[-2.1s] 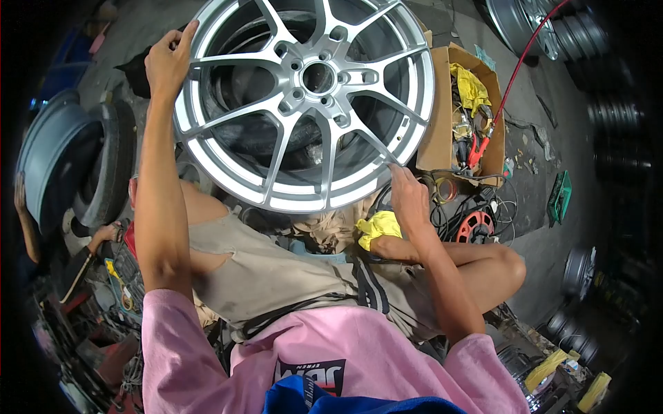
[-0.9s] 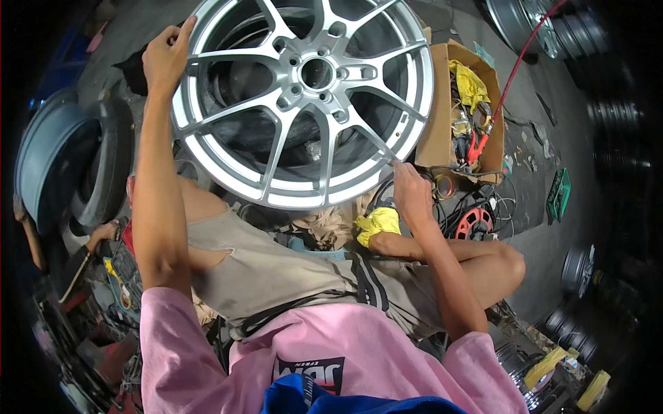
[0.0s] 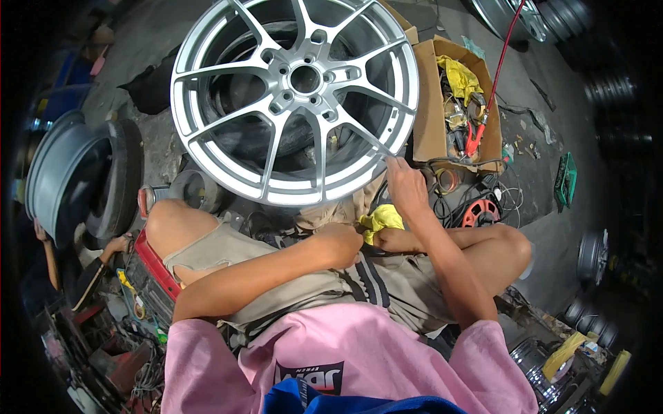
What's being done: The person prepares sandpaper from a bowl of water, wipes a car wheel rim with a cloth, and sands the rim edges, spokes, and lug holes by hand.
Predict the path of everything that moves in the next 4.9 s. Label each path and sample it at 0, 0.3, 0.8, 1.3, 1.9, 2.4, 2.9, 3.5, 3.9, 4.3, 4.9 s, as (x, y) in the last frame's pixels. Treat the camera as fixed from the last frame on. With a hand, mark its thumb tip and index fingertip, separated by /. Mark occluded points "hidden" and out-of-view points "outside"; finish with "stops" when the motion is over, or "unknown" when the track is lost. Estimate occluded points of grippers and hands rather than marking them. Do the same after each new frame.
beige wiping cloth: (334, 214) (341, 212) (343, 212) (365, 179) (381, 188) (383, 169) (387, 175) (359, 198) (360, 156) stops
dark folded sandpaper piece: (387, 158) (385, 157) (384, 155) (390, 177) (441, 163) (439, 162) (430, 166) (409, 171) (412, 177) (409, 177) (400, 172)
left hand: (357, 261)/(344, 251) (339, 236)/(336, 226) (367, 246)/(357, 232) (363, 187)/(355, 163) (365, 204)/(382, 184) (387, 200)/(388, 186) (386, 205)/(385, 189) (368, 190)/(359, 171) (367, 180)/(381, 157) stops
right hand: (394, 170)/(391, 160) (392, 170)/(389, 163) (390, 164)/(387, 160) (395, 173)/(394, 174) (440, 160)/(439, 156) (438, 158)/(437, 155) (428, 163)/(427, 160) (408, 169)/(407, 162) (408, 173)/(410, 167) (405, 173)/(407, 168) (395, 167)/(396, 161)

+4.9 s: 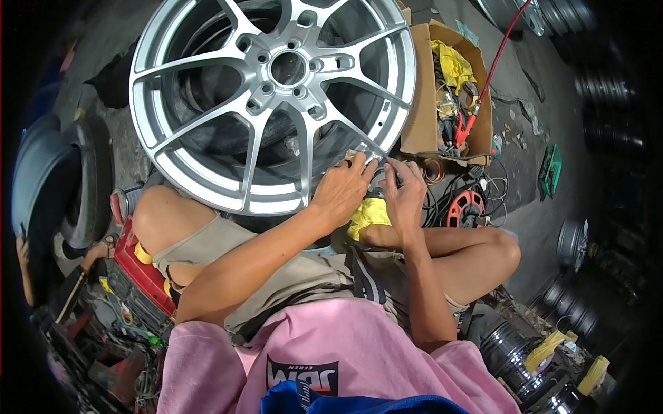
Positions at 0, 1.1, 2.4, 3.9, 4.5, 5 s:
beige wiping cloth: (349, 159) (340, 171) (338, 173) (339, 170) (368, 165) (369, 197)
dark folded sandpaper piece: (393, 174) (372, 167) (372, 164) (379, 164) (421, 194) (433, 194)
left hand: (354, 185)/(371, 160) (346, 198)/(349, 183) (346, 200)/(350, 183) (347, 198)/(353, 180) (364, 199)/(379, 175) (352, 204)/(352, 199)
right hand: (388, 169)/(388, 162) (376, 168)/(375, 165) (376, 165)/(376, 160) (380, 165)/(382, 166) (417, 187)/(415, 182) (429, 184)/(429, 182)

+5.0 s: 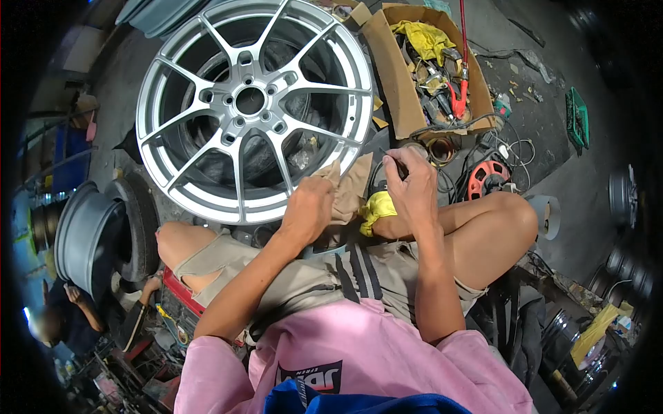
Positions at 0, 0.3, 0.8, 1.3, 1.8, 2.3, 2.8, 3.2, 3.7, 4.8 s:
beige wiping cloth: (348, 188) (352, 192) (344, 192) (338, 191) (343, 188) (328, 161) (323, 152) (319, 156) (339, 158) (335, 160)
dark folded sandpaper piece: (399, 167) (404, 163) (386, 166) (380, 167) (371, 165) (349, 161) (346, 151) (368, 150) (397, 149) (396, 154)
left hand: (331, 198)/(331, 193) (350, 162)/(330, 172) (355, 150)/(336, 164) (352, 158)/(336, 166) (346, 161)/(334, 166) (338, 169)/(333, 168) (337, 173)/(331, 159) (333, 192)/(331, 165) (352, 191)/(359, 162) (344, 191)/(349, 169)
right hand: (389, 158)/(392, 155) (396, 153)/(401, 151) (379, 159)/(383, 156) (371, 160)/(375, 158) (363, 158)/(365, 153) (345, 160)/(347, 153) (350, 156)/(349, 154) (353, 155)/(355, 154) (389, 150)/(400, 143) (382, 151)/(395, 154)

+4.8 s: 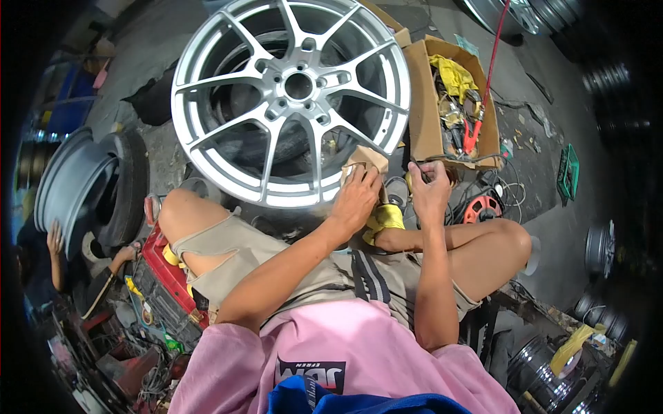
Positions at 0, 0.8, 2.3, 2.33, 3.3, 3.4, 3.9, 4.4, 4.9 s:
beige wiping cloth: (365, 165) (377, 206) (251, 154) (249, 155) (239, 221) (237, 219) (240, 217) stops
dark folded sandpaper piece: (424, 171) hidden (371, 164) (371, 160) hidden hidden hidden hidden hidden
left hand: (367, 195)/(376, 176) (398, 215)/(390, 189) (288, 142)/(285, 136) (292, 151)/(290, 147) (272, 263)/(277, 254) (269, 263)/(274, 253) (274, 266)/(281, 249) (275, 268)/(284, 250) (282, 265)/(290, 247)
right hand: (413, 166)/(422, 171) (397, 194)/(385, 198) (373, 167)/(372, 162) (371, 163)/(370, 158) (190, 56)/(179, 47) (189, 51)/(179, 43) (188, 69)/(175, 63) outside (184, 86)/(170, 80)

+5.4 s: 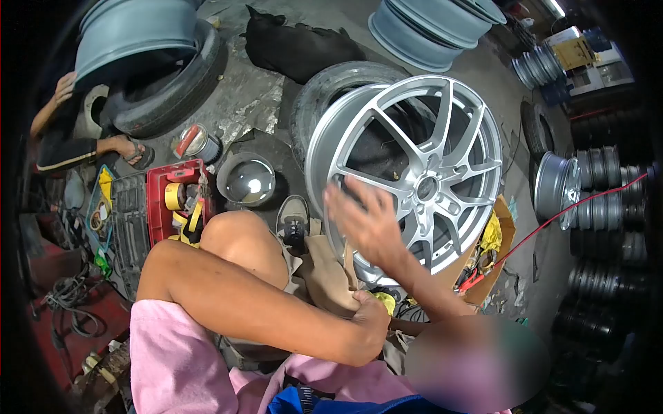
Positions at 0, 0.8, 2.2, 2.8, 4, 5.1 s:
beige wiping cloth: (331, 277) (330, 272) (329, 280) (326, 278) (325, 298) (350, 223)
left hand: (350, 340)/(355, 326) (351, 334)/(356, 321) (344, 337)/(341, 330) (336, 337)/(335, 330) (357, 368)/(342, 356) (328, 259)/(350, 242)
right hand: (343, 217)/(332, 196) (363, 157)/(355, 139) (468, 252)/(469, 247) (397, 304)/(403, 292) (347, 282)/(343, 270) (478, 246)/(480, 235)

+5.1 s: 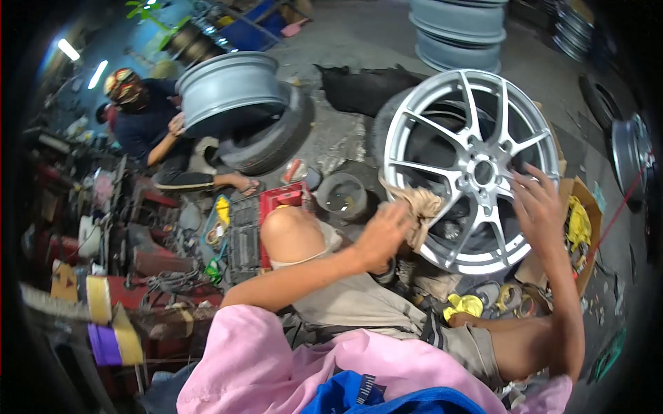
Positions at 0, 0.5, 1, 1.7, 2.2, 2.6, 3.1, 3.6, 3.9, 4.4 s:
beige wiping cloth: (416, 209) (439, 257) (506, 251) (525, 149) (534, 184) (513, 221) (469, 289) (466, 279) stops
dark folded sandpaper piece: hidden hidden (601, 258) (599, 253) (597, 255) (586, 256) (562, 260) (545, 263) (535, 253) (486, 199)
left hand: (396, 236)/(411, 218) (457, 286)/(471, 278) (530, 234)/(540, 233) (526, 110)/(530, 103) (527, 225)/(536, 226) (494, 277)/(503, 279) (456, 281)/(457, 288) (457, 176)/(466, 139) (445, 176)/(451, 136) (458, 115)/(452, 110)
right hand: (519, 197)/(516, 184) (575, 258)/(574, 247) (605, 266)/(604, 259) (597, 261)/(601, 251) (594, 255)/(596, 258) (584, 251)/(585, 247) (560, 257)/(559, 259) (540, 259)/(541, 258) (532, 253)/(532, 248) (489, 212)/(491, 199)

